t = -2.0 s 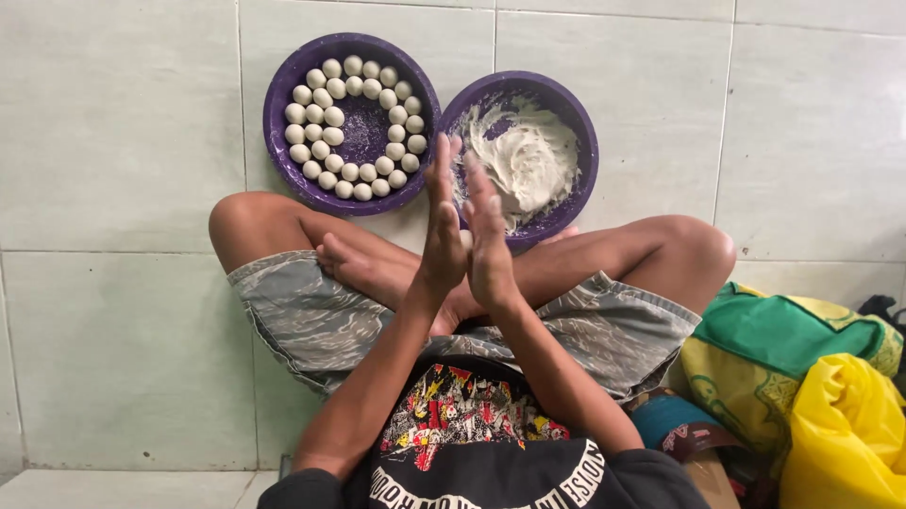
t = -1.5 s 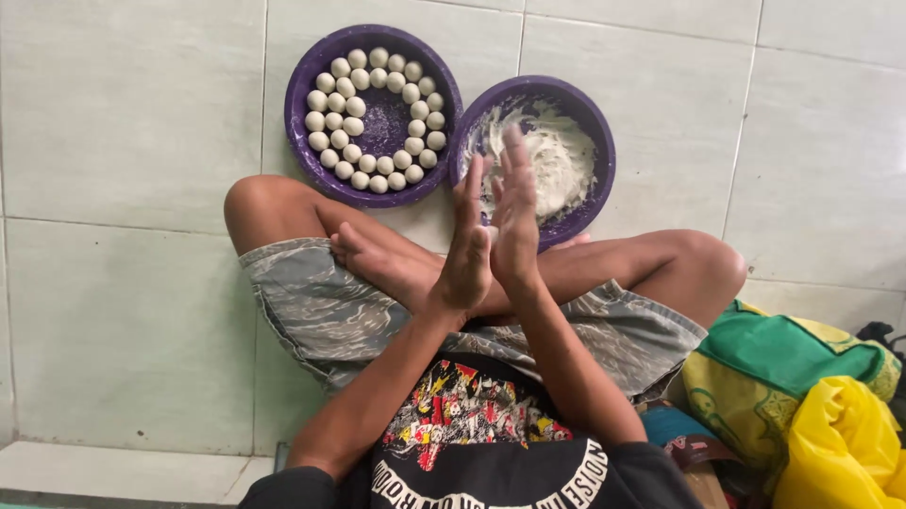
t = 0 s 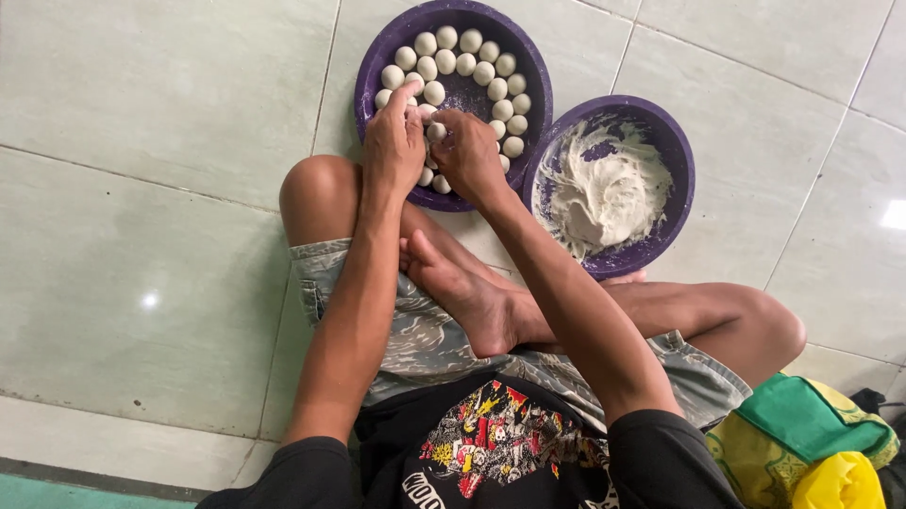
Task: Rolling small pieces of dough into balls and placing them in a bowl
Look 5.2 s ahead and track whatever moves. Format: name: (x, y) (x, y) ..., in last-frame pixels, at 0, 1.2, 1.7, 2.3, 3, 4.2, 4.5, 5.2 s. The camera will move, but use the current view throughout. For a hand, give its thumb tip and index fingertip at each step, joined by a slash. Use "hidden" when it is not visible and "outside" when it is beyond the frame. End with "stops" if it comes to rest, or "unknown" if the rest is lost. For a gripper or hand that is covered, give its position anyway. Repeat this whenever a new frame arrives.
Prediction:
white dough ball: (436, 133) (456, 143) stops
left hand: (412, 114)/(422, 85) (570, 217)/(583, 196) stops
right hand: (443, 141)/(428, 121) (601, 232)/(597, 217) (622, 221)/(632, 214) (609, 233)/(622, 212) (599, 242)/(598, 226) (599, 222)/(612, 232) (620, 241)/(624, 231) (644, 223)/(648, 193)

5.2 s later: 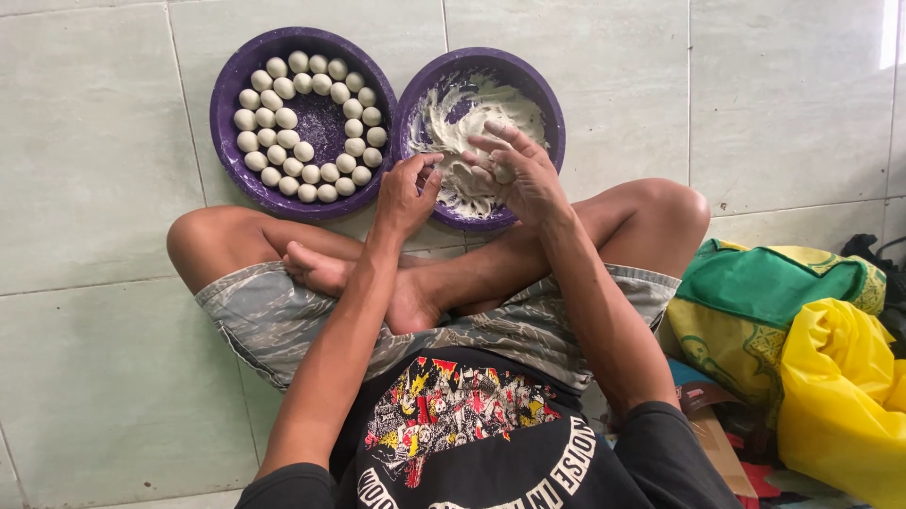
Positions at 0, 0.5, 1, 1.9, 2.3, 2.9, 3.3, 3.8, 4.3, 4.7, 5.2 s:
white dough ball: (501, 173) (458, 159) (447, 170) (439, 165) (421, 173) (449, 190) (472, 204) (471, 207) (470, 210) (468, 211) hidden
left hand: (441, 172)/(445, 156) (466, 184)/(455, 143) (456, 180)/(436, 169) (447, 168)/(448, 145) (435, 163)/(441, 146) (484, 167)/(476, 135) (434, 178)/(436, 113) (415, 154)/(420, 85) (435, 201)/(442, 120) (426, 193)/(431, 107) (397, 177)/(397, 96)
right hand: (493, 154)/(487, 125) (467, 150)/(466, 139) (455, 158)/(453, 145) (504, 141)/(496, 144) (493, 145)/(486, 147) (487, 141)/(457, 125) (497, 145)/(480, 105) (456, 195)/(441, 145) (527, 136)/(501, 78) (474, 186)/(456, 138) (474, 206)/(441, 139)

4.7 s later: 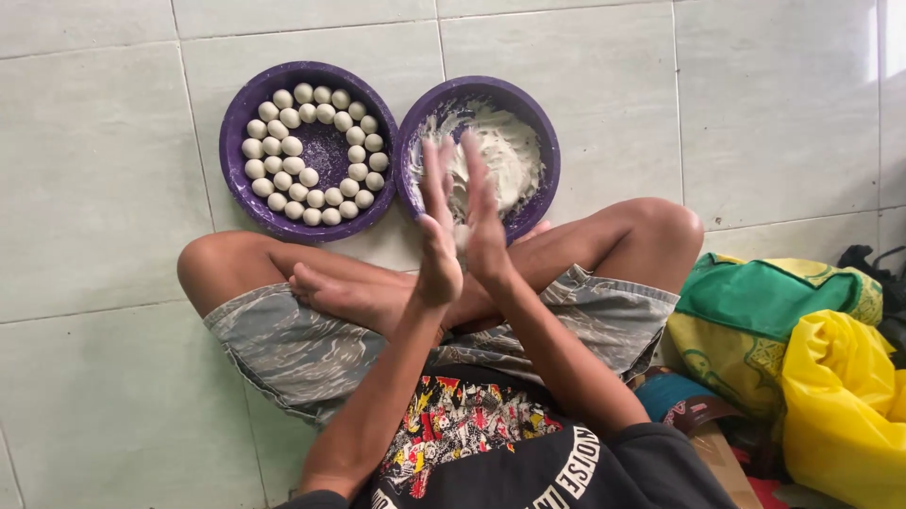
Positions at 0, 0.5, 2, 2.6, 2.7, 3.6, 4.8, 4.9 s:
white dough ball: (462, 236) hidden (439, 252) (433, 263) (444, 260) (442, 255) (455, 247) (449, 248)
left hand: (421, 221)/(425, 139) (393, 207)/(393, 130) (413, 238)/(408, 159) (395, 242)/(386, 151) (418, 253)/(410, 165) (415, 255)/(415, 167) (437, 245)/(447, 170) (426, 228)/(438, 152)
right hand: (467, 213)/(450, 166) (467, 233)/(435, 169) (491, 208)/(462, 128) (465, 242)/(445, 177) (492, 229)/(464, 146) (467, 214)/(448, 162) (496, 185)/(483, 136) (495, 188)/(482, 136)

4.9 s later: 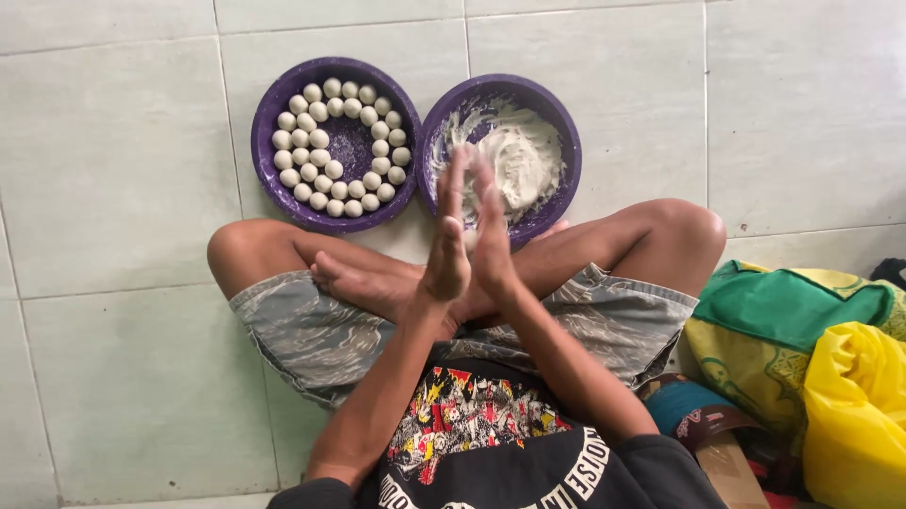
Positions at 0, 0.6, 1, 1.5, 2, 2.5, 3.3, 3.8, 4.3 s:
white dough ball: (469, 239) (464, 237) (477, 235) (471, 230) (467, 230) (457, 242) (442, 223) (383, 179) (345, 167)
left hand: (447, 218)/(461, 145) (445, 224)/(451, 160) (460, 230)/(463, 162) (449, 227)/(458, 164) (435, 219)/(442, 153) (424, 205)/(432, 129) (388, 173)/(396, 114) (302, 160)/(301, 141) (308, 175)/(305, 138)
right hand: (515, 180)/(504, 130) (502, 189)/(483, 140) (518, 184)/(496, 132) (519, 165)/(496, 121) (507, 170)/(484, 132) (492, 200)/(475, 154) (471, 193)/(427, 183) (373, 183)/(382, 167) (342, 176)/(342, 160)

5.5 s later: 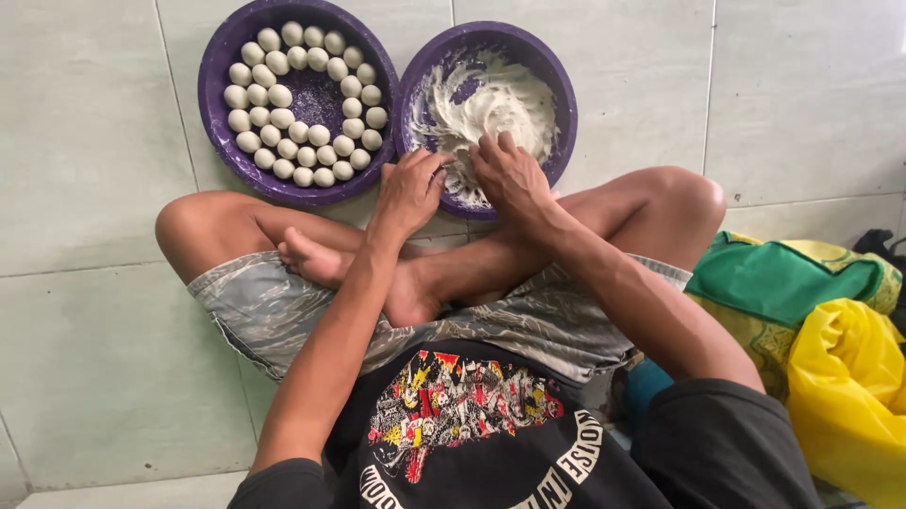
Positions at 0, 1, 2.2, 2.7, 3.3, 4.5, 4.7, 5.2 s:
white dough ball: hidden hidden hidden (497, 150) (498, 136) (500, 171) (501, 166) hidden
left hand: (445, 173)/(457, 158) (455, 180)/(458, 167) (455, 180)/(459, 165) (451, 179)/(457, 165) (440, 170)/(452, 154) (504, 164)/(501, 133) (530, 182)/(515, 126) (483, 145)/(484, 97)
right hand: (487, 170)/(479, 158) (490, 182)/(481, 176) (493, 179)/(501, 179) (504, 147)/(493, 136) (491, 159)/(491, 129) (547, 118)/(522, 92) (513, 130)/(518, 97) (473, 143)/(482, 95)

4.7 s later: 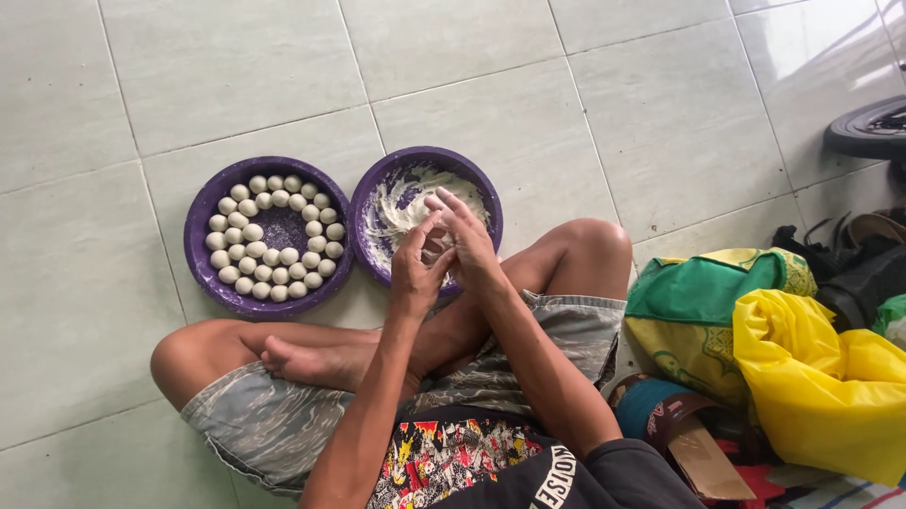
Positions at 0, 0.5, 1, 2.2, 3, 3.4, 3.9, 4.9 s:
white dough ball: (439, 242) hidden hidden hidden hidden (420, 260) hidden hidden
left hand: (461, 248)/(439, 209) (414, 228)/(411, 193) (395, 215)/(384, 179) (402, 227)/(398, 180) (397, 218)/(388, 175) (398, 233)/(389, 187) (413, 242)/(402, 195) (427, 252)/(418, 203)
right hand: (442, 212)/(442, 187) (414, 229)/(414, 192) (419, 226)/(411, 191) (435, 209)/(418, 184) (431, 213)/(403, 186) (444, 203)/(415, 179) (437, 207)/(413, 184) (450, 200)/(431, 177)

